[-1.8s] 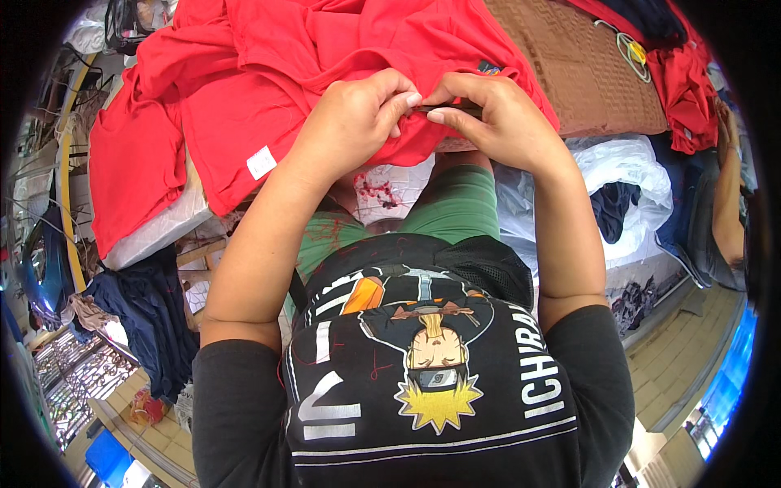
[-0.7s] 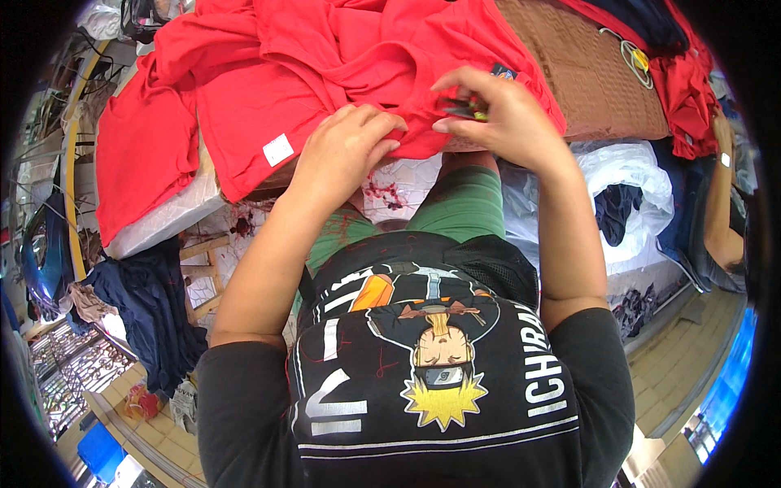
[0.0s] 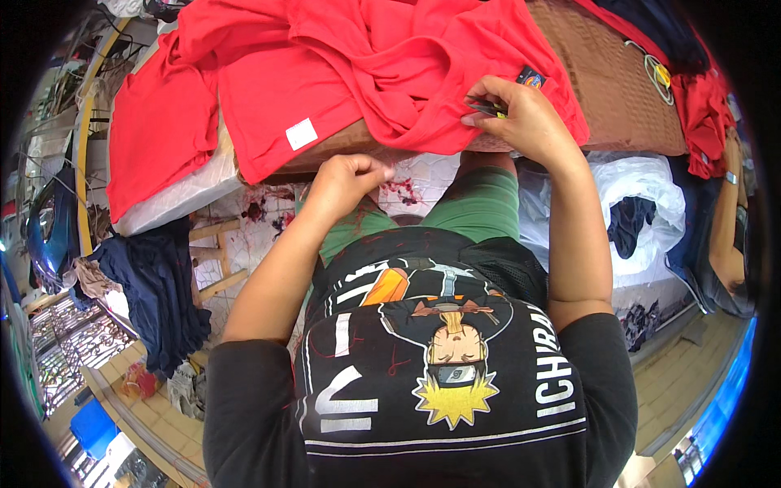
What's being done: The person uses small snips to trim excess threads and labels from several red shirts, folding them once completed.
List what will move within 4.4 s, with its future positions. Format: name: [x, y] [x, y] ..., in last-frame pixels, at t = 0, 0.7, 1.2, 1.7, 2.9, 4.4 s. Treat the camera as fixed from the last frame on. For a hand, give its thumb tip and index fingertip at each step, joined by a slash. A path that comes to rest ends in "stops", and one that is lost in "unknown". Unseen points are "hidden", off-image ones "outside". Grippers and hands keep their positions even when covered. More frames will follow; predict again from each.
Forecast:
red sleeveless shirt: [372, 71] [372, 71] [372, 71] [406, 49] [389, 50] [393, 65]
small yellow-handled thread snips: [488, 107] [489, 107] [494, 104] [495, 97] [649, 59] [514, 110]
left hand: [389, 177]/[382, 176] [369, 183]/[371, 183] [322, 203]/[306, 185] [389, 57]/[395, 25] [453, 137]/[473, 118] [402, 126]/[401, 118]
right hand: [469, 120]/[475, 99] [467, 118]/[474, 97] [472, 115]/[482, 98] [463, 97]/[472, 55] [628, 53]/[625, 45] [483, 111]/[487, 103]

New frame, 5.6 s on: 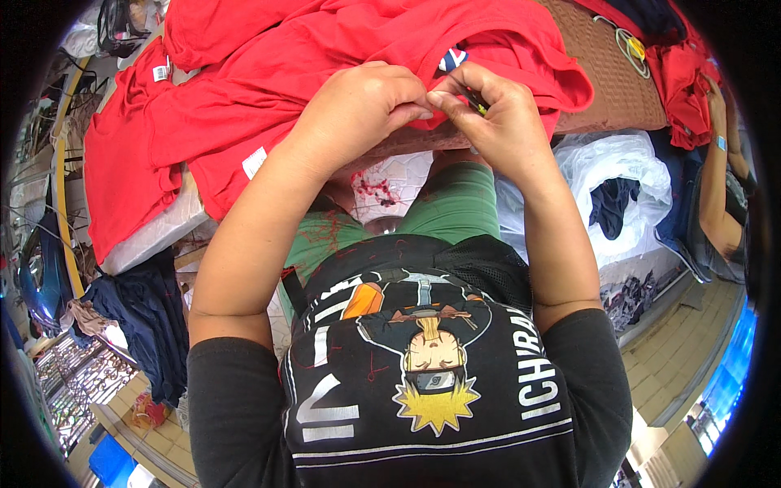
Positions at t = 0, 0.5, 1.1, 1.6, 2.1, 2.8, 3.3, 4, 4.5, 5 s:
small yellow-handled thread snips: [472, 100] [484, 106] [460, 125] [476, 109] [491, 109] [481, 102] [472, 99] [454, 121] [484, 138] [463, 121]
left hand: [417, 110]/[423, 96] [419, 90]/[418, 90] [410, 131]/[427, 98] [418, 126]/[426, 108] [415, 109]/[411, 103] [408, 121]/[419, 96] [421, 117]/[421, 111] [421, 115]/[416, 111] [352, 154]/[347, 149] [404, 133]/[406, 108]
right hand: [436, 96]/[442, 93] [442, 108]/[442, 100] [429, 128]/[435, 121] [442, 113]/[436, 119] [448, 116]/[448, 109] [439, 109]/[445, 109] [450, 111]/[458, 79] [449, 133]/[449, 114] [453, 159]/[452, 120] [426, 131]/[428, 131]

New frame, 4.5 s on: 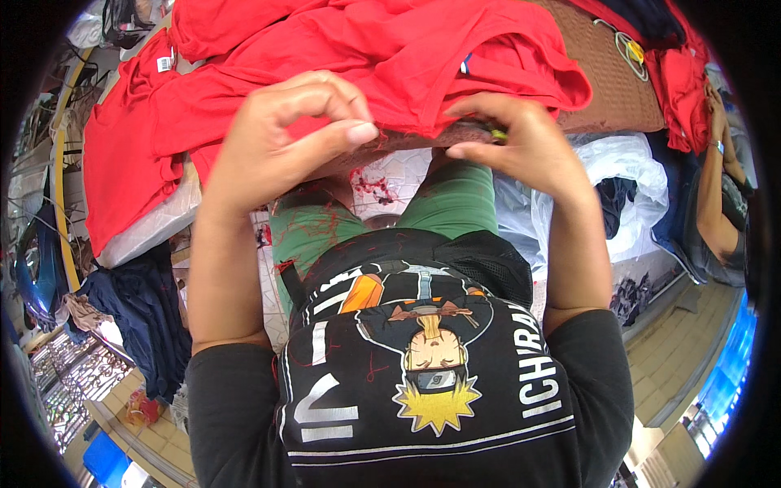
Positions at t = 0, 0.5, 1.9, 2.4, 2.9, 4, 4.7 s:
red sleeveless shirt: [356, 63] [356, 64] [371, 72] [355, 67] [355, 64] [353, 76] [353, 76]
small yellow-handled thread snips: [486, 132] [465, 115] [484, 116] [461, 133] [452, 139] [475, 116] [485, 108]
left hand: [357, 142]/[352, 138] [407, 126]/[409, 102] [310, 136]/[300, 167] [391, 126]/[388, 115] [402, 106]/[404, 111] [383, 147]/[375, 162] [374, 144]/[361, 133]
right hand: [455, 152]/[454, 114] [428, 124]/[430, 125] [466, 125]/[480, 101] [436, 142]/[440, 124] [445, 150]/[438, 132] [461, 126]/[476, 107] [443, 125]/[460, 93]

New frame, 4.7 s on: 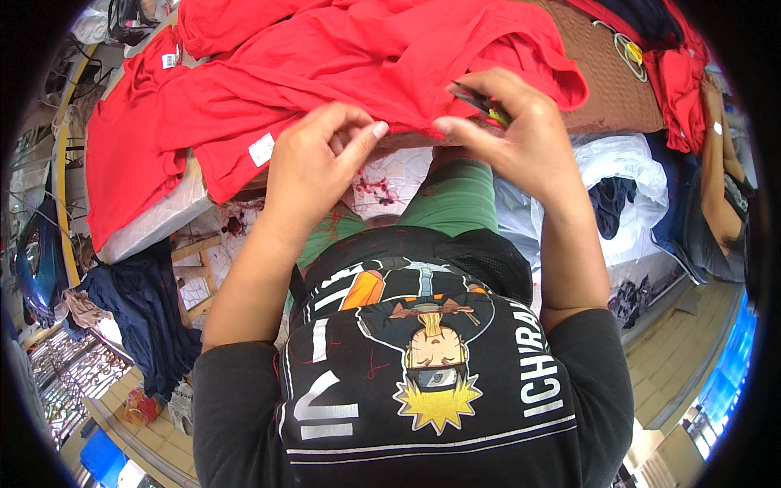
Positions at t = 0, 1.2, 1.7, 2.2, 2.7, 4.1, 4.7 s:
small yellow-handled thread snips: [486, 105] [445, 126] [450, 125] [441, 133] [433, 145] [415, 161] [441, 141]
left hand: [376, 139]/[364, 129] [399, 158]/[391, 149] [412, 138]/[398, 132] [397, 156]/[403, 153] [390, 153]/[398, 149] [405, 185]/[409, 179] [386, 161]/[386, 150]
right hand: [444, 121]/[461, 90] [440, 142]/[441, 113] [444, 140]/[445, 110] [439, 147]/[441, 118] [428, 153]/[420, 130] [435, 172]/[430, 152] [437, 147]/[437, 132]

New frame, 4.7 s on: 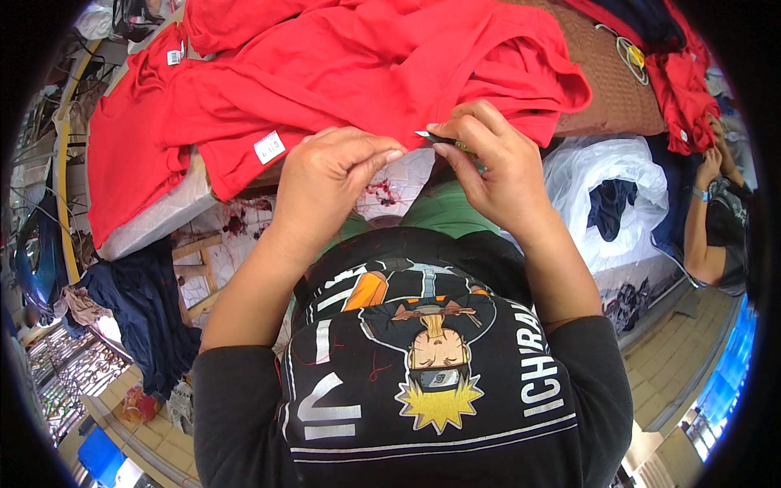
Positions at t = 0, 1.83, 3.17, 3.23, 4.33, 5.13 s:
red sleeveless shirt: [364, 79] [387, 52] [334, 41] [334, 53] [294, 3] [292, 91]
small yellow-handled thread snips: [447, 142] [616, 56] [600, 7] [602, 8] [625, 20] [595, 3]
right hand: [443, 147]/[442, 133] [579, 37]/[575, 28] outside [667, 130]/[627, 85] [582, 5]/outside [683, 205]/[666, 170]

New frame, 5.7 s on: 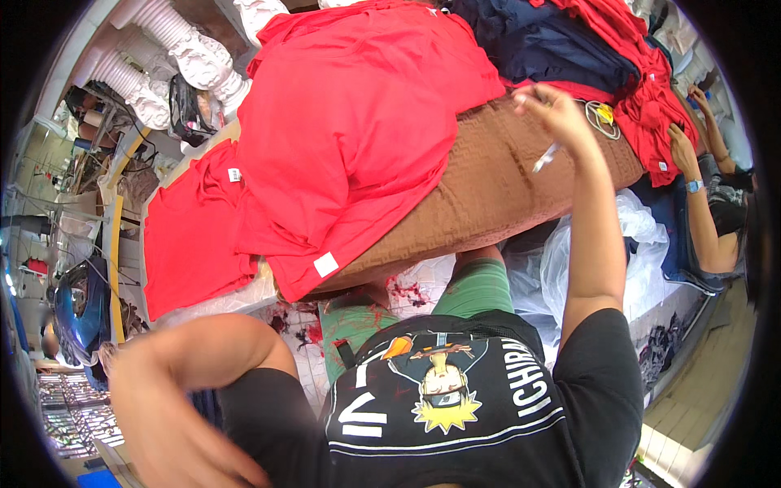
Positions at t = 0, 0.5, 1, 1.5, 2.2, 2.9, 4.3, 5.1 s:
red sleeveless shirt: [348, 165] [330, 171] [337, 165] [271, 53] [391, 165] [167, 193] [192, 236] [192, 236]
small yellow-handled thread snips: [537, 96] [467, 149] [566, 84] outside [551, 168] outside [471, 67] [623, 19]
red sleeveless shirt: [415, 37] [415, 37] [415, 37] [415, 37] [415, 37] [415, 37] [359, 79] [382, 158]
left hand: [191, 487]/outside [280, 198]/[271, 186] [145, 147]/[159, 133] [77, 69]/[90, 52] [314, 255]/[299, 251] [32, 230]/[40, 214] [247, 118]/[253, 116] [103, 30]/[112, 16]
right hand: [515, 98]/[515, 98] [451, 145]/[450, 153] [534, 73]/[543, 97] unknown

